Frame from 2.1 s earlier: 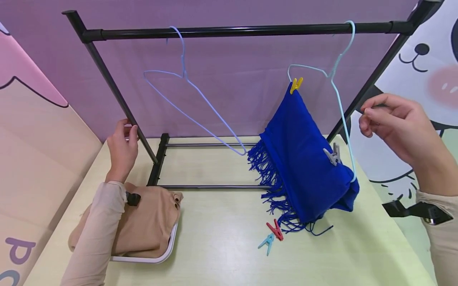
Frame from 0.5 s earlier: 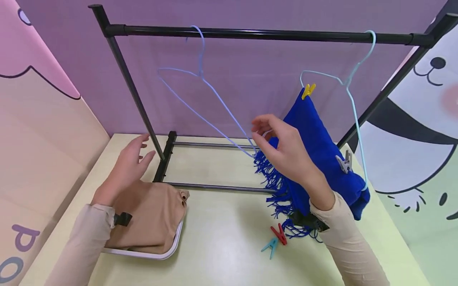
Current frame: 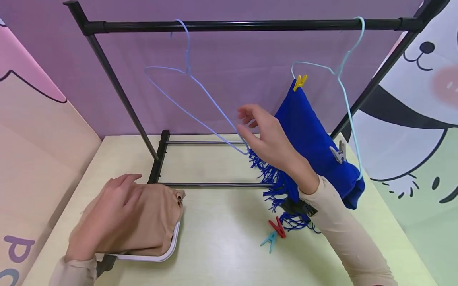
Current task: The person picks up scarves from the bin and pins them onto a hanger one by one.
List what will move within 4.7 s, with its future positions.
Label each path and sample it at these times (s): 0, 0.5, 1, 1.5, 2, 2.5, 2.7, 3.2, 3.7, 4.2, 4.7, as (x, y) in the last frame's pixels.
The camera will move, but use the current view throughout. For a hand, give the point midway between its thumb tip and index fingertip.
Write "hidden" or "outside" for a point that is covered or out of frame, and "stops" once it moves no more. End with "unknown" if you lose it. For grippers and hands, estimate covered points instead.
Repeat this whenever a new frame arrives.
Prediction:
lavender wire hanger: (192, 95) (192, 95) (192, 94) (195, 83) (199, 85) (212, 117) (213, 129) (215, 150) (213, 157) stops
left hand: (154, 181) (156, 192) (153, 191) (144, 187) (133, 186) (134, 190) (136, 193) (123, 189) (115, 198) (114, 195) (119, 193)
right hand: (245, 121) (229, 114) (231, 116) (237, 110) (247, 116) (260, 145) (260, 154) (258, 170) (255, 176) stops

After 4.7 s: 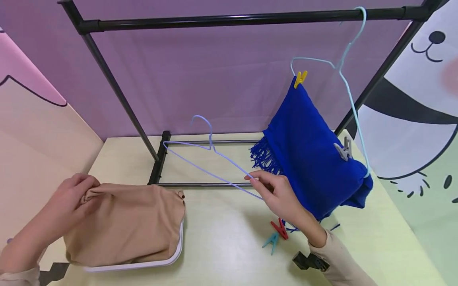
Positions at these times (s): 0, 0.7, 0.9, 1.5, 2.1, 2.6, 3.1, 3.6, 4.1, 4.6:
lavender wire hanger: (213, 160) (208, 158) (208, 158) (208, 161) (204, 166) (195, 158) (182, 156) (167, 174) (169, 178) (200, 153)
tan fringed scarf: (126, 224) (136, 227) (138, 227) (139, 227) (147, 209) (169, 199) (189, 185) (191, 169) (182, 162) (185, 177)
white plastic bin: (137, 238) (137, 238) (137, 238) (137, 238) (137, 238) (137, 238) (168, 230) (175, 226) stops
left hand: (118, 195) (166, 202) (168, 214) (156, 205) (162, 184) (185, 158) (201, 137) (195, 110) (188, 105) (205, 125)
right hand: (257, 179) (253, 179) (253, 179) (253, 181) (253, 182) (245, 180) (238, 180) (224, 197) (228, 204) (253, 180)

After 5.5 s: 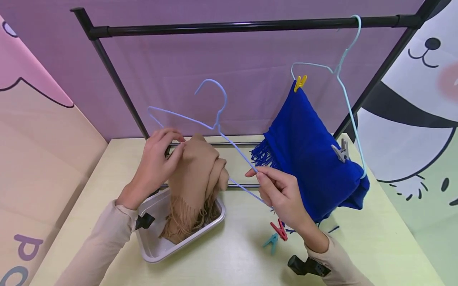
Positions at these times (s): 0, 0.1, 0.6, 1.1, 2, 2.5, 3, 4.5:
lavender wire hanger: (213, 146) (215, 145) (217, 143) (225, 143) (216, 151) (210, 141) (207, 145) (252, 91)
tan fringed scarf: (195, 183) (197, 182) (199, 181) (203, 181) (195, 179) (203, 173) (199, 175) (240, 166)
left hand: (194, 143) (191, 143) (187, 156) (192, 178) (192, 142) (193, 123) (177, 124) (174, 122)
right hand: (261, 175) (263, 174) (268, 172) (273, 172) (262, 178) (258, 178) (260, 176) (323, 110)

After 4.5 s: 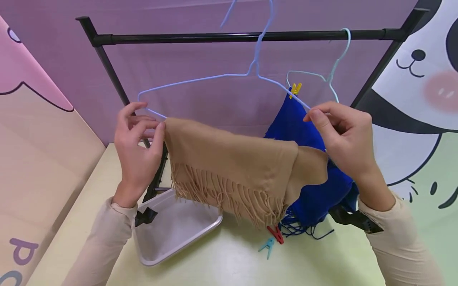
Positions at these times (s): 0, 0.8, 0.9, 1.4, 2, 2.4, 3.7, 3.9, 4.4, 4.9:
lavender wire hanger: (249, 97) (247, 101) (246, 102) (237, 108) (226, 118) (224, 122) (223, 127) (220, 125) (209, 123) (209, 122)
tan fringed scarf: (238, 168) (236, 172) (234, 172) (222, 170) (220, 175) (219, 178) (224, 184) (221, 184) (211, 178) (212, 178)
left hand: (174, 126) (183, 147) (182, 147) (172, 150) (170, 141) (168, 139) (175, 136) (205, 157) (253, 179) (250, 170)
right hand: (316, 115) (308, 122) (307, 122) (301, 127) (291, 136) (289, 138) (290, 141) (286, 139) (274, 139) (270, 139)

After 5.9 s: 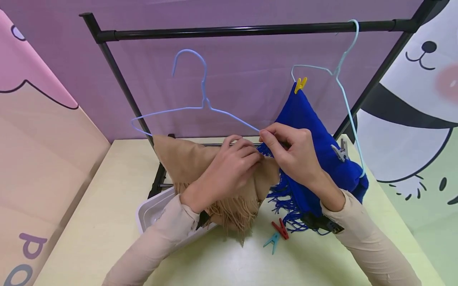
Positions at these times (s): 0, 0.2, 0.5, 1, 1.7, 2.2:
lavender wire hanger: (205, 122) (204, 122) (201, 123) (206, 119) (203, 114) (221, 108)
tan fringed scarf: (215, 180) (216, 180) (220, 179) (226, 183) (220, 176) (232, 174)
left hand: (268, 159) (270, 156) (277, 155) (266, 155) (277, 150) (240, 145)
right hand: (269, 137) (268, 138) (266, 137) (275, 129) (274, 125) (294, 124)

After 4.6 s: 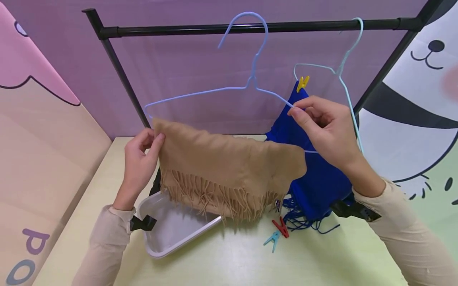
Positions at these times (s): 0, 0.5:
left hand: (173, 140) (164, 135)

